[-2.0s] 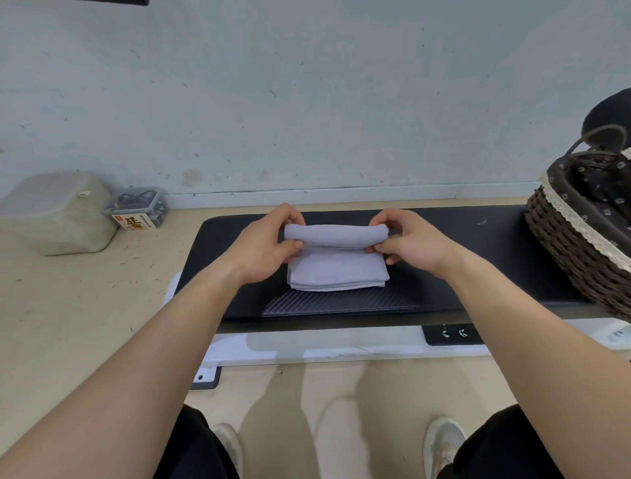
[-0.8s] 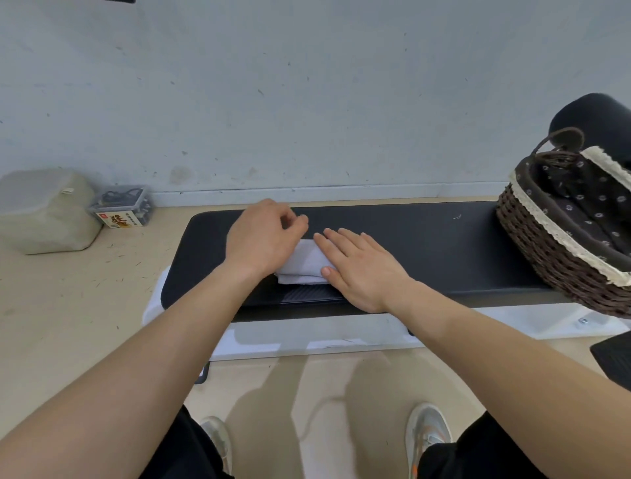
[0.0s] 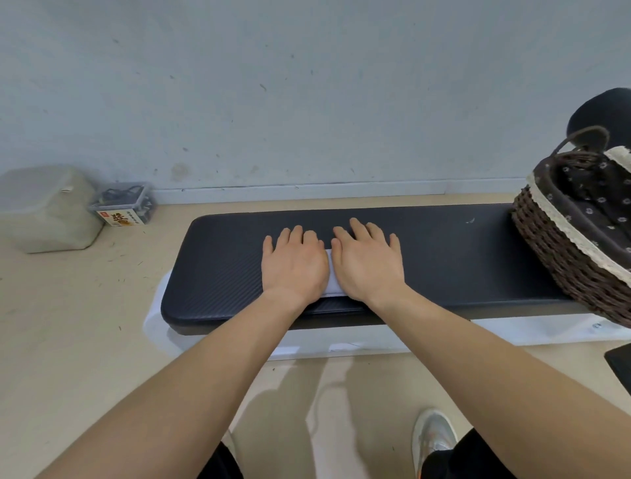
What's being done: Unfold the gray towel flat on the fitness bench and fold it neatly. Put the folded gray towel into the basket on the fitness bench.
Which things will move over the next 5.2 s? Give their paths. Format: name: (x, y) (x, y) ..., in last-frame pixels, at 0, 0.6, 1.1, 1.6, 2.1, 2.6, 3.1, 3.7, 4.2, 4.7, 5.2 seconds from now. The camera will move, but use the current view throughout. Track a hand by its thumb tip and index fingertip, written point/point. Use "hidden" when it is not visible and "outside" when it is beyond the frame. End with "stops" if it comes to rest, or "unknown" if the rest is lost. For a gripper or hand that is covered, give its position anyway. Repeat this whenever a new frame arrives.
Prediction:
gray towel: (332, 274) (332, 280) (436, 294) outside outside outside outside outside outside outside hidden
left hand: (314, 247)/(308, 242) (331, 265)/(313, 260) (432, 281)/(403, 259) outside/(614, 148) outside outside/(611, 241) (617, 241)/(621, 248) (561, 197)/(534, 168) (352, 195)/(337, 166) (250, 175)/(236, 165) outside
right hand: (341, 241)/(339, 230) (342, 256)/(341, 255) (443, 273)/(448, 258) outside outside outside outside outside/(630, 172) (389, 204)/(401, 169) (313, 161)/(325, 151) outside

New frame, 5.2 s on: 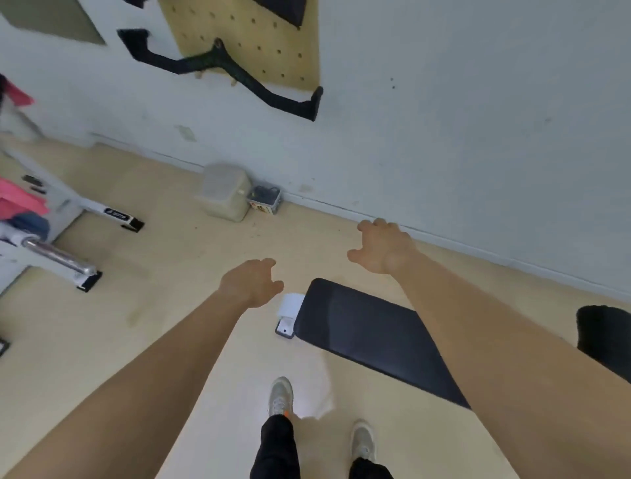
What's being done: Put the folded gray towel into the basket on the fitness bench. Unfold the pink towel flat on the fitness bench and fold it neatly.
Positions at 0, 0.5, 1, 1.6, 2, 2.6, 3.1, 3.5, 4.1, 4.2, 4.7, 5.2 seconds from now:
pink towel: hidden outside outside outside outside outside outside outside outside (17, 254) (137, 309) (256, 360)
left hand: (280, 280)/(273, 257) (32, 317)/(18, 293) outside outside outside outside outside outside outside outside (102, 277)/(106, 270) (236, 373)/(242, 346)
right hand: (350, 251)/(362, 229) (83, 273)/(93, 238) outside outside outside outside outside outside outside outside (99, 289)/(96, 310) (237, 396)/(236, 431)

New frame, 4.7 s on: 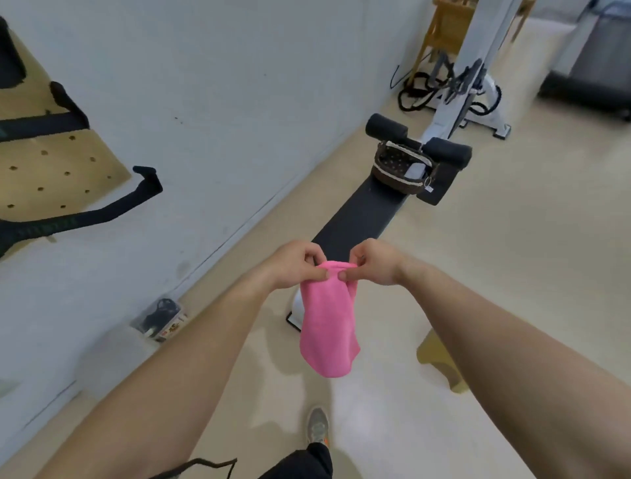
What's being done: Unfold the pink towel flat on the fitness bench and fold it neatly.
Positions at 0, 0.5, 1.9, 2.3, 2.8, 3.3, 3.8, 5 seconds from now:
pink towel: (329, 318) (388, 238) (393, 148) (391, 194) (376, 215) (357, 233) stops
left hand: (328, 275)/(324, 272) (407, 214)/(392, 207) (369, 143)/(364, 144) (376, 204)/(373, 208) (337, 217)/(336, 223) (318, 230)/(313, 234) (342, 264)/(338, 265) (330, 281)/(330, 277)
right hand: (339, 276)/(357, 275) (420, 215)/(436, 219) (424, 125)/(423, 128) (417, 163)/(428, 154) (371, 184)/(379, 180) (346, 199)/(349, 197) (366, 226)/(359, 221) (352, 257)/(338, 250)

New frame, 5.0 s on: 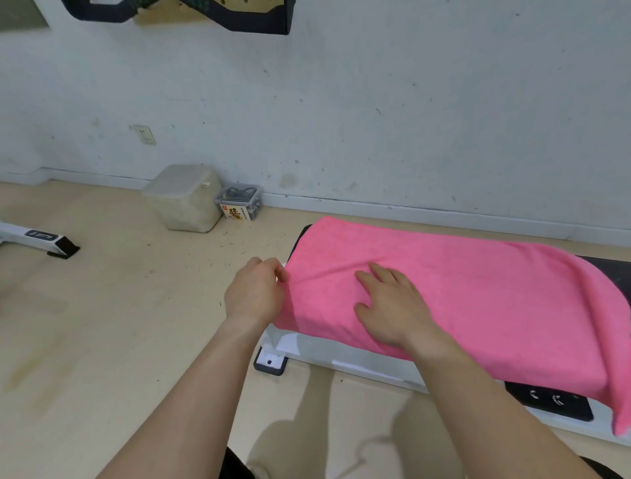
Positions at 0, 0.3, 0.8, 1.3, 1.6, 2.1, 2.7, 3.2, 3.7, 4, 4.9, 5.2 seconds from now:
pink towel: (449, 301) (456, 302) (456, 296) (456, 297) (492, 305) (524, 302) (558, 319) (549, 292) (504, 302) (504, 302) (405, 295) (411, 295)
left hand: (274, 279)/(287, 277) (335, 299)/(322, 265) (346, 246)/(329, 223) (434, 264)/(424, 235) (561, 274)/(565, 261) (610, 320)/(607, 317) (580, 259)/(585, 255) (610, 246)/outside (536, 269)/(548, 254) (428, 278)/(430, 262) (284, 286)/(276, 290) (286, 284)/(291, 293)
right hand: (359, 303)/(358, 267) (352, 311)/(356, 274) (379, 294)/(387, 259) (463, 294)/(471, 259) outside outside/(630, 324) outside outside (587, 332)/(581, 307) (455, 307)/(451, 278) (281, 324)/(296, 293) (282, 303)/(294, 303)

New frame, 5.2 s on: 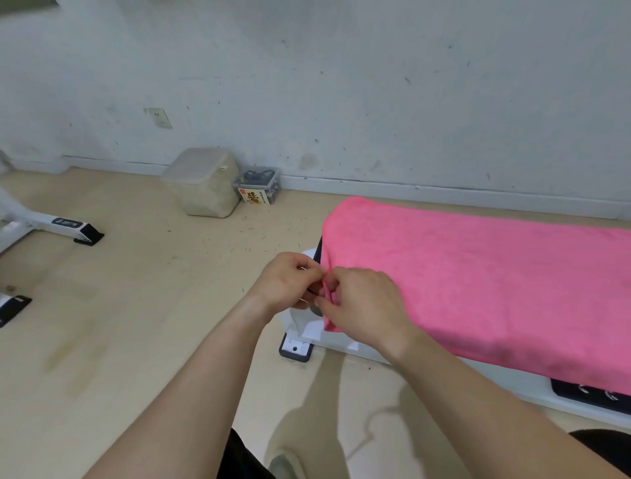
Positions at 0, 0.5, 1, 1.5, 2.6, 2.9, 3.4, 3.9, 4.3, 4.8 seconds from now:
pink towel: (478, 288) (500, 282) (523, 283) (630, 299) outside outside outside outside outside outside
left hand: (320, 273)/(325, 282) (346, 200)/(338, 191) (340, 194)/(337, 193) (414, 154)/(424, 161) outside outside outside outside outside (496, 271)/(476, 271)
right hand: (317, 294)/(329, 293) (355, 280)/(352, 287) (357, 275)/(366, 288) (540, 278)/(535, 283) outside outside outside outside outside outside

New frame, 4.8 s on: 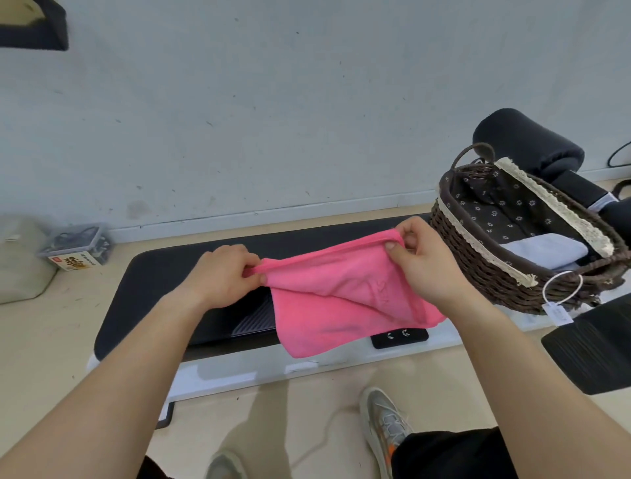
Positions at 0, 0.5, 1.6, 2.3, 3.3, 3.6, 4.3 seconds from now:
pink towel: (345, 293) (290, 296) (289, 288) (286, 268) (288, 281) stops
left hand: (264, 275)/(250, 280) (193, 229)/(188, 247) (209, 216)/(208, 223) (207, 231)/(208, 237) (208, 313)/(214, 302) (232, 272)/(231, 277) (281, 277)/(269, 245)
right hand: (387, 242)/(392, 242) (363, 231)/(353, 228) (344, 210)/(349, 207) (353, 230)/(355, 228) (380, 293)/(375, 297) (369, 270)/(357, 278) (299, 280)/(307, 248)

